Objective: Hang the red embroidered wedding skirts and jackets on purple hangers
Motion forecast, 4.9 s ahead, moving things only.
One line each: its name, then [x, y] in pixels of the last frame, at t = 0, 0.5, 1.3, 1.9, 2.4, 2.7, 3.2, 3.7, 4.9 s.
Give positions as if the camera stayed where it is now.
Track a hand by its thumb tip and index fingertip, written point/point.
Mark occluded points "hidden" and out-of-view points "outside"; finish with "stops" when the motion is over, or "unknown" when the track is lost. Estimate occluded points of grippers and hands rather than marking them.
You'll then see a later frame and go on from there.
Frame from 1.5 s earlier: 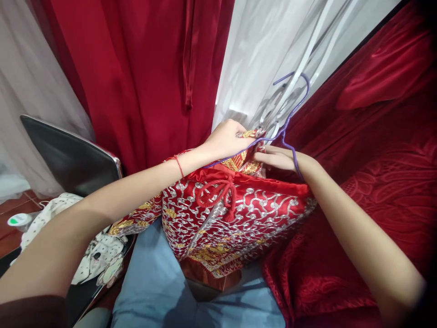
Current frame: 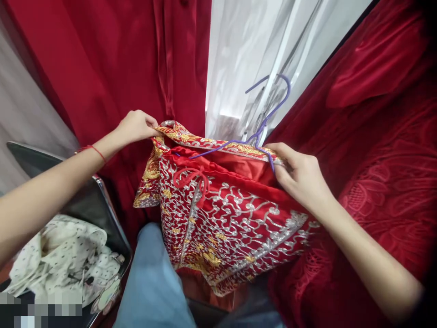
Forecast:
red and gold embroidered jacket: [205, 153] [206, 145] [195, 143] [229, 161] [226, 164] [224, 165] [231, 160] [269, 166] [222, 177]
left hand: [163, 134]/[158, 135] [163, 114]/[167, 116] [154, 126]/[137, 133] [195, 145]/[184, 133] [171, 151]/[166, 143] [173, 151]/[167, 152] [164, 129]/[165, 131] [190, 138]/[182, 142] [321, 181]/[297, 179]
right hand: [275, 163]/[259, 152] [275, 161]/[263, 149] [290, 148]/[293, 162] [306, 163]/[304, 173] [286, 173]/[287, 182] [274, 182]/[280, 184] [311, 169]/[302, 171] [373, 184]/[362, 183] [351, 252]/[356, 271]

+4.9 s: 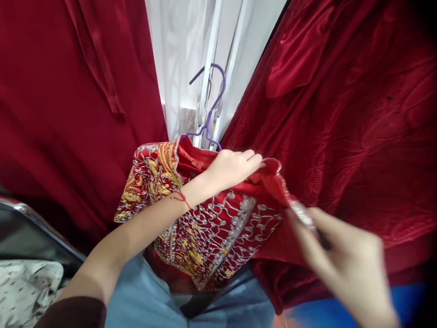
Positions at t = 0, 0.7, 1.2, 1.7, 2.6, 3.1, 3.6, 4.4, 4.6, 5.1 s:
red and gold embroidered jacket: [184, 173] [220, 179] [211, 180] [181, 194] [176, 192] [185, 197] [210, 184] [189, 200] [194, 203] [196, 201]
left hand: [268, 164]/[252, 164] [234, 164]/[220, 156] [233, 158]/[220, 153] [232, 149]/[225, 148] [230, 163]/[230, 163] [183, 178]/[172, 173] [140, 130]/[141, 144] [174, 139]/[161, 169] [186, 176]/[174, 183] [176, 197]/[177, 202]
right hand: [289, 219]/[294, 233] [295, 207]/[293, 216] [294, 198]/[294, 208] [214, 202]/[218, 207] [250, 174]/[247, 191] [224, 194]/[228, 202] [277, 151]/[269, 161] [248, 158]/[250, 183] [214, 182]/[226, 187] [205, 207]/[205, 212]

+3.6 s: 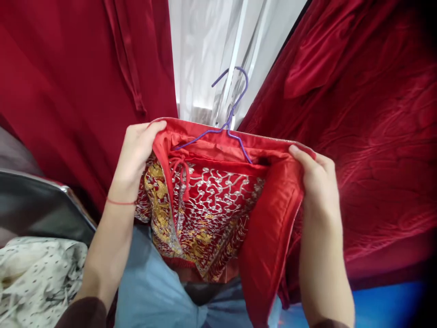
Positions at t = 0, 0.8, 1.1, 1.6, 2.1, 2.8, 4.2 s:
red and gold embroidered jacket: [225, 178] [209, 190] [210, 195] [208, 196] [208, 191] [207, 191] [204, 192]
left hand: [166, 127]/[165, 139] [198, 135]/[185, 161] [204, 169]/[191, 176] [190, 191]/[190, 195] [203, 206]/[203, 215] [140, 152]/[137, 145] [215, 245]/[209, 240]
right hand: [290, 150]/[281, 159] [264, 154]/[265, 177] [228, 177]/[239, 182] [217, 201]/[216, 207] [208, 198]/[205, 211] [172, 237]/[174, 233] [206, 270]/[206, 270]

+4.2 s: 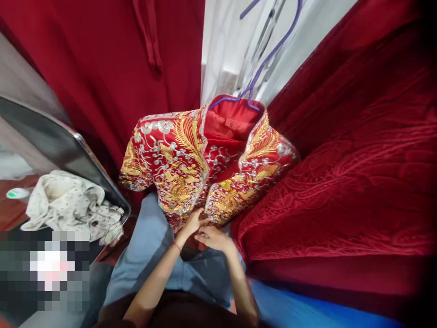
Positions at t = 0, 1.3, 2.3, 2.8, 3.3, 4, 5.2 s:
red and gold embroidered jacket: [212, 169] [226, 171] [221, 171] [228, 172] [229, 166] [230, 169] [230, 170]
left hand: [211, 218]/[207, 213] [189, 202]/[190, 197] [166, 194]/[176, 193] [204, 212]/[205, 210] [196, 211]/[195, 208] [194, 209]/[194, 205] unknown
right hand: [197, 235]/[197, 235] [335, 219]/[310, 227] [192, 208]/[193, 212] [215, 201]/[212, 205] [205, 207]/[204, 207] [200, 208]/[202, 219] [199, 210]/[199, 222]

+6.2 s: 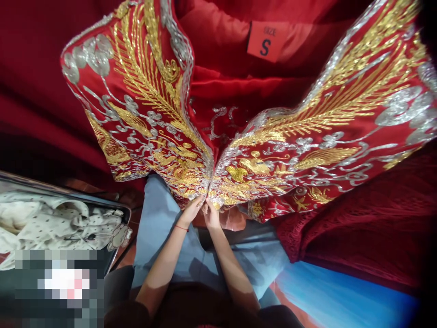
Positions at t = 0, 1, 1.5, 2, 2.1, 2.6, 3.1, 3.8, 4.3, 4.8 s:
red and gold embroidered jacket: [236, 141] [235, 144] [236, 145] [238, 142] [239, 143] [239, 143] [233, 137] [225, 134] [225, 134] [225, 138]
right hand: [207, 198]/[208, 209] [207, 197]/[211, 203] [205, 204]/[204, 209] [207, 198]/[207, 203] [206, 197]/[206, 202] [205, 199]/[205, 202] [207, 186]/[203, 194] [203, 194]/[203, 199] [207, 194]/[207, 201] [208, 188]/[203, 190]

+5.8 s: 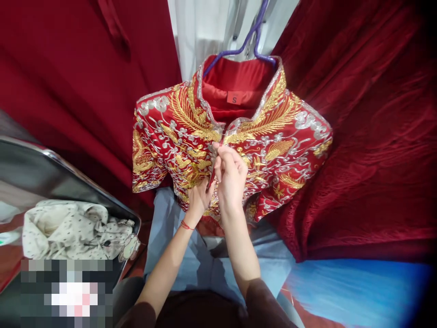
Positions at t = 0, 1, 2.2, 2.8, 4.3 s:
red and gold embroidered jacket: [222, 146] [217, 175] [219, 175] [218, 178] [215, 179]
left hand: [213, 183]/[212, 183] [191, 95]/[187, 85] [195, 95]/[177, 109] [192, 98]/[176, 113] [192, 102]/[176, 114]
right hand: [222, 144]/[213, 144] [247, 119]/[251, 103] [244, 138]/[247, 135] [227, 141]/[220, 153] [199, 212]/[200, 216]

